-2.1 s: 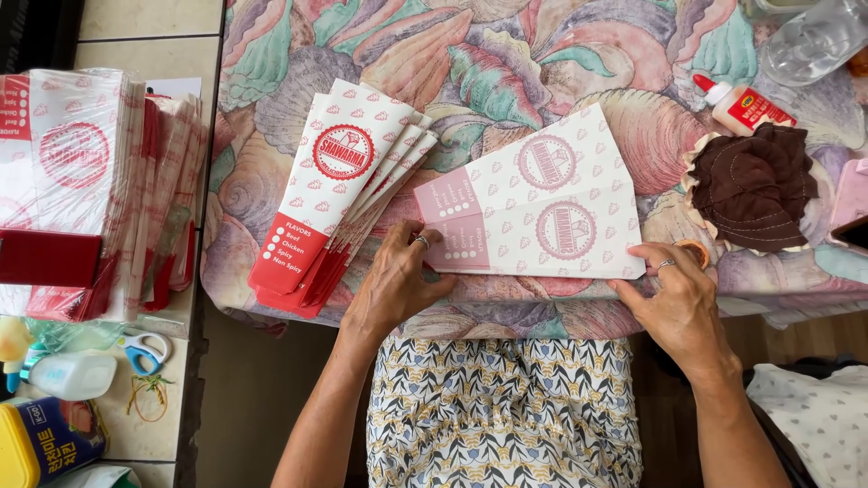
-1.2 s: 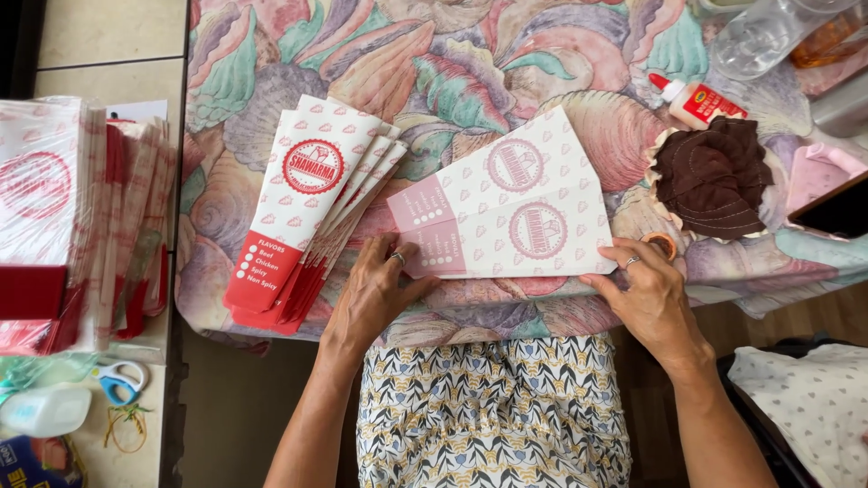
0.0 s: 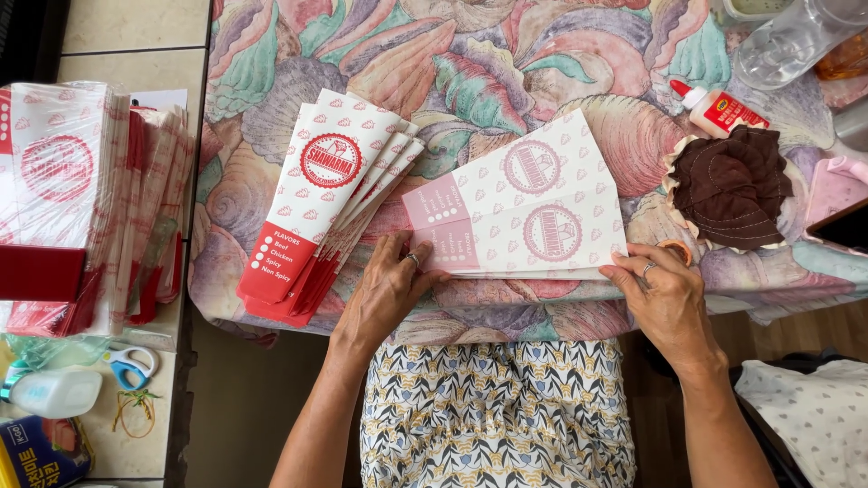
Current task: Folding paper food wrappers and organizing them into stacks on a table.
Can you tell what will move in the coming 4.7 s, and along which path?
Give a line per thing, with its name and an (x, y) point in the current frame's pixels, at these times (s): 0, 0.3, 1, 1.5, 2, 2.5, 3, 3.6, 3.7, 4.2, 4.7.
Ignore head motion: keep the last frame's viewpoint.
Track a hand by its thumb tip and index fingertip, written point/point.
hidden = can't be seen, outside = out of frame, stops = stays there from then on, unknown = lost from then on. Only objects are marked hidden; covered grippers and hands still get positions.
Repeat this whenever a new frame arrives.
right hand: (607, 272)/(615, 260) (610, 271)/(614, 259) (602, 276)/(615, 256) (605, 273)/(616, 257) (604, 273)/(615, 256) (601, 281)/(616, 257) (608, 274)/(616, 255) (607, 273)/(617, 256) (602, 278)/(616, 256) (594, 280)/(620, 252) (480, 276)/(486, 269)

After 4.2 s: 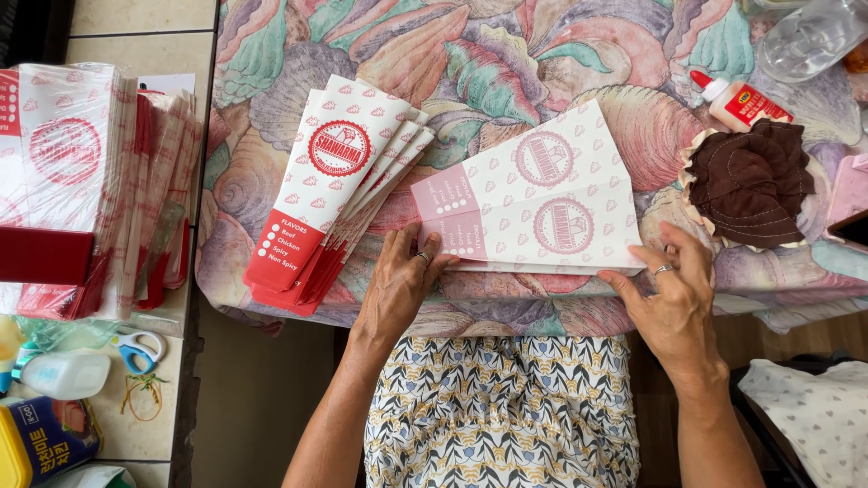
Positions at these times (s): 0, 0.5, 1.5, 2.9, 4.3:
left hand: (451, 258)/(431, 241) (454, 263)/(438, 234) (445, 264)/(440, 256) (442, 250)/(430, 255) (458, 269)/(464, 269)
right hand: (605, 277)/(633, 248) (489, 270)/(495, 263) (488, 265)/(491, 265) (493, 252)/(496, 254) (499, 255)/(502, 256)

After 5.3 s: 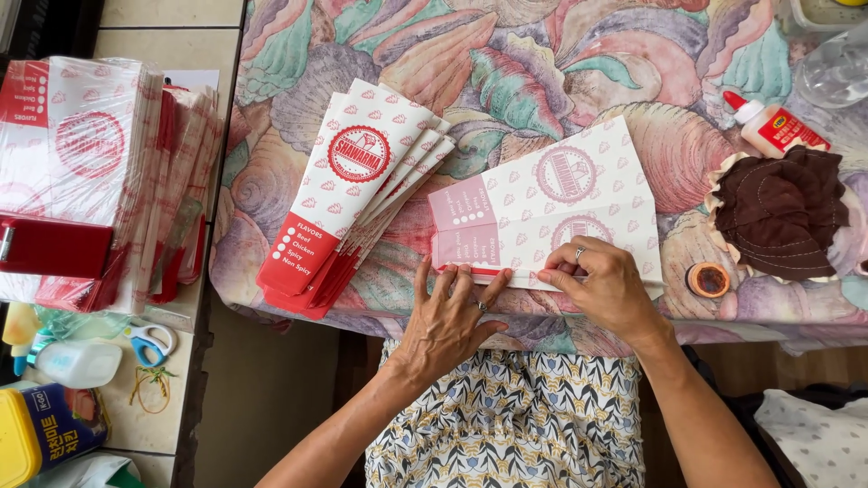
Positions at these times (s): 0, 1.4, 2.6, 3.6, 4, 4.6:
small round orange cap: (708, 279) (708, 279) hidden (729, 277) (730, 275) (651, 293)
left hand: (506, 324)/(505, 271) (507, 333)/(545, 271) (497, 322)/(538, 271) (495, 310)/(541, 273) (500, 313)/(543, 272) (498, 322)/(541, 272)
right hand: (541, 271)/(546, 272) (595, 283)/(601, 280) (631, 282)/(648, 276) (734, 287)/(723, 261) (705, 280)/(728, 256) (631, 307)/(639, 284)

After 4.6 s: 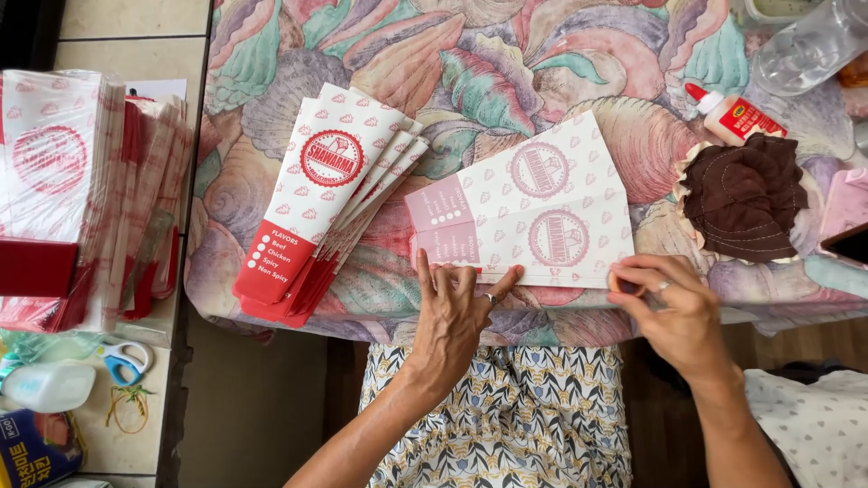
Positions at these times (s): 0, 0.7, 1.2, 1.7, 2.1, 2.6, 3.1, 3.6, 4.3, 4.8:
small round orange cap: (625, 281) (589, 276) (493, 265) (468, 264) (466, 262) (410, 259) (426, 257) (384, 249) stops
left hand: (481, 318)/(519, 265) (482, 318)/(518, 265) (487, 306)/(470, 264) (491, 304)/(478, 260) (499, 293)/(482, 258) (427, 268)/(419, 261) (439, 265)/(438, 261) (420, 278)/(436, 267) (510, 298)/(511, 285) (516, 288)/(499, 258)
right hand: (607, 295)/(614, 272) (570, 289)/(574, 271) (485, 278)/(480, 250) (460, 272)/(459, 239) (522, 292)/(527, 272) (528, 283)/(527, 272) (528, 283)/(527, 274) (531, 280)/(533, 273) (528, 266)/(540, 270) (533, 258)/(536, 262)

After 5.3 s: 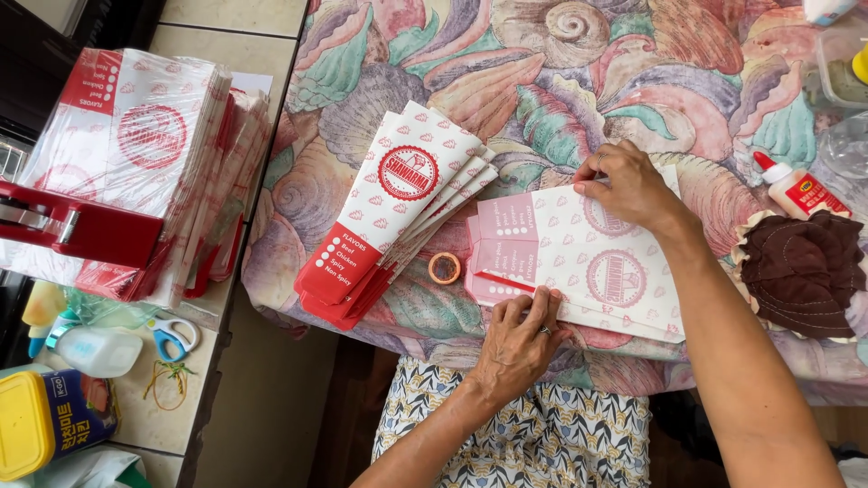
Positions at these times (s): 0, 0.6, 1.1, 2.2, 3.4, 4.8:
red and white paper shawarma wrapper: (589, 252) (591, 274) (588, 277) stops
left hand: (570, 329)/(556, 294) (569, 328)/(557, 293) (564, 324)/(558, 297) (499, 287)/(504, 290) (498, 281)/(503, 282) (498, 281)/(508, 280)
right hand: (580, 186)/(581, 182) (587, 289)/(589, 294) (580, 299)/(582, 303) (588, 308)/(587, 307) (633, 317)/(627, 311) (661, 326)/(662, 326)

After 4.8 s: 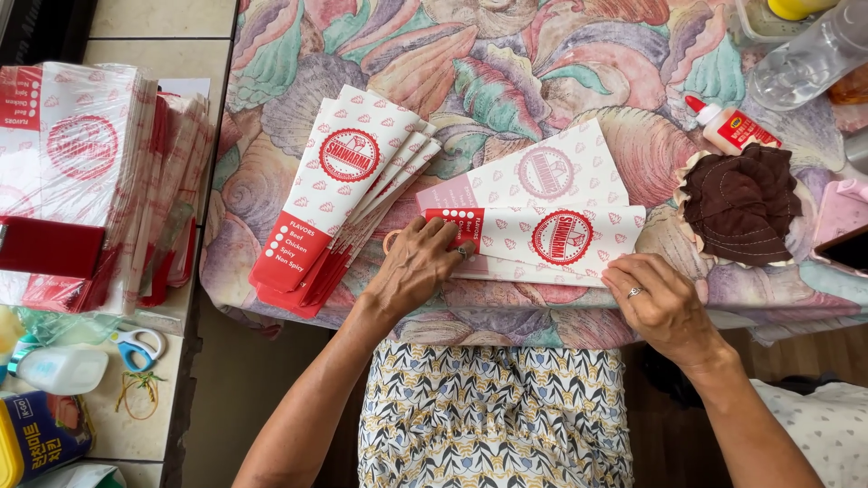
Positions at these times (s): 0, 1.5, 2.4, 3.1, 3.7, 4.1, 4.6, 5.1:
small round orange cap: (395, 243) (395, 243) (395, 243) (395, 243) (490, 220) (545, 211) (611, 201) hidden
left hand: (453, 251)/(462, 249) (463, 260)/(472, 253) (541, 311)/(531, 248) (488, 235)/(467, 209) (522, 312)/(535, 261) (522, 303)/(540, 265) (493, 307)/(536, 258) (523, 311)/(530, 269)
right hand: (609, 273)/(610, 273) (616, 273)/(599, 268) (580, 303)/(574, 271) (458, 263)/(457, 252) (488, 236)/(483, 227) (411, 226)/(408, 217) (609, 216)/(609, 201) (426, 228)/(417, 219)

